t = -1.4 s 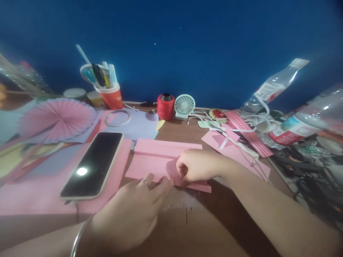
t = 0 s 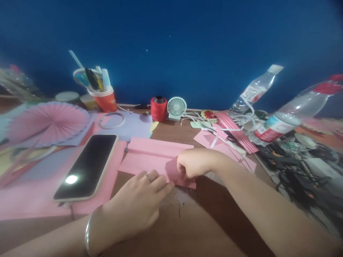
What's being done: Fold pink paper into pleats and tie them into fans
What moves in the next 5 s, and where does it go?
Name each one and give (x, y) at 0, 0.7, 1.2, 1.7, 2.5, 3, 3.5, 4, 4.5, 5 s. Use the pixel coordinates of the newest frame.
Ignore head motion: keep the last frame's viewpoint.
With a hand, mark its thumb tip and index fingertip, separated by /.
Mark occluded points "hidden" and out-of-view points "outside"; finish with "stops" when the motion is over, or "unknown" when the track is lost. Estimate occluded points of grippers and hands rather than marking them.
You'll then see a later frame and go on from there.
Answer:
pink paper sheet with creases: (159, 161) (160, 159) (159, 160) (162, 163) (169, 163) (170, 204) (166, 205) (173, 202) (177, 200) (183, 183)
left hand: (155, 201)/(174, 188) (155, 201)/(178, 189) (159, 201)/(175, 189) (118, 184)/(129, 185) (145, 185)/(145, 190) (154, 186)/(153, 192) (146, 177)/(148, 182) (137, 181)/(145, 185) (142, 196)/(143, 197) (146, 210)/(154, 198)
right hand: (191, 182)/(189, 184) (198, 185)/(194, 177) (190, 187)/(193, 184) unknown

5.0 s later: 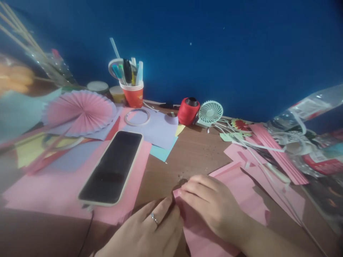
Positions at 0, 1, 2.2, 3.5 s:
pink paper sheet with creases: (222, 211) (211, 204) (209, 216) (196, 226)
left hand: (173, 232)/(181, 217) (168, 219)/(178, 213) unknown
right hand: (189, 199)/(178, 196) (188, 203)/(178, 194) (182, 196)/(172, 193) (205, 190)/(195, 187)

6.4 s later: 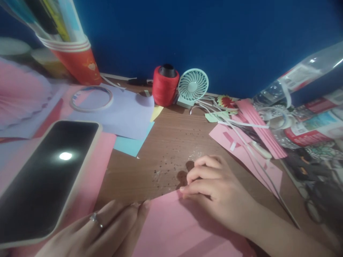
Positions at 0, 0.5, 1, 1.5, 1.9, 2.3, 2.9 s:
pink paper sheet with creases: (185, 232) (186, 225) (184, 227) (173, 253) hidden (171, 187) (186, 180)
right hand: (184, 190)/(182, 197) (210, 179)/(214, 187) (222, 169)/(217, 177) (195, 191)/(196, 201) (271, 226)/(256, 229) (200, 211)/(194, 211) (173, 210)/(164, 213)

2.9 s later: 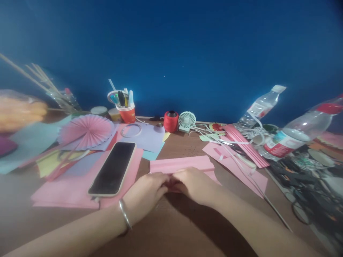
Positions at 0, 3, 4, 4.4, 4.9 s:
pink paper sheet with creases: (183, 172) (183, 167) (174, 172) stops
left hand: (166, 186)/(169, 189) (147, 206)/(159, 196) unknown
right hand: (176, 186)/(171, 190) (168, 188)/(169, 192) (173, 185)/(172, 191) (169, 187)/(173, 188) (174, 188)/(178, 187)

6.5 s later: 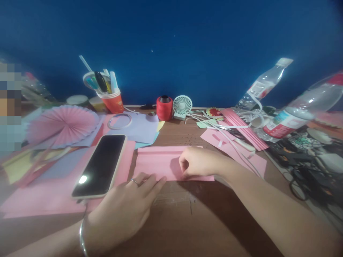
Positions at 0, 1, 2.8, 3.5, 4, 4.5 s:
pink paper sheet with creases: (174, 163) (174, 163) (173, 163) (165, 159) (175, 165) (181, 187)
left hand: (146, 197)/(166, 180) (168, 188)/(178, 184) (171, 186)/(180, 184) (167, 175)/(173, 171) (170, 172)/(174, 174) (160, 179)/(169, 181)
right hand: (185, 181)/(188, 176) (202, 178)/(196, 176) (221, 184)/(218, 176) (190, 173)/(189, 170) (176, 170)/(180, 172) (209, 171)/(202, 176)

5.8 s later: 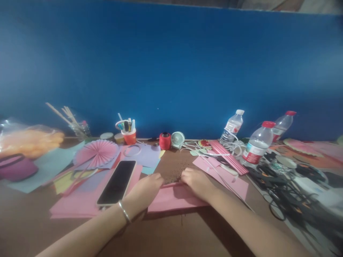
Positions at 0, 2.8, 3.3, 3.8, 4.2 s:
pink paper sheet with creases: (176, 198) (173, 195) (173, 195) (174, 197) (168, 199)
left hand: (159, 185)/(161, 190) (150, 207)/(154, 194) unknown
right hand: (182, 182)/(184, 187) (169, 187)/(164, 191) (169, 187)/(165, 192) (169, 186)/(164, 191) (165, 187)/(161, 191)

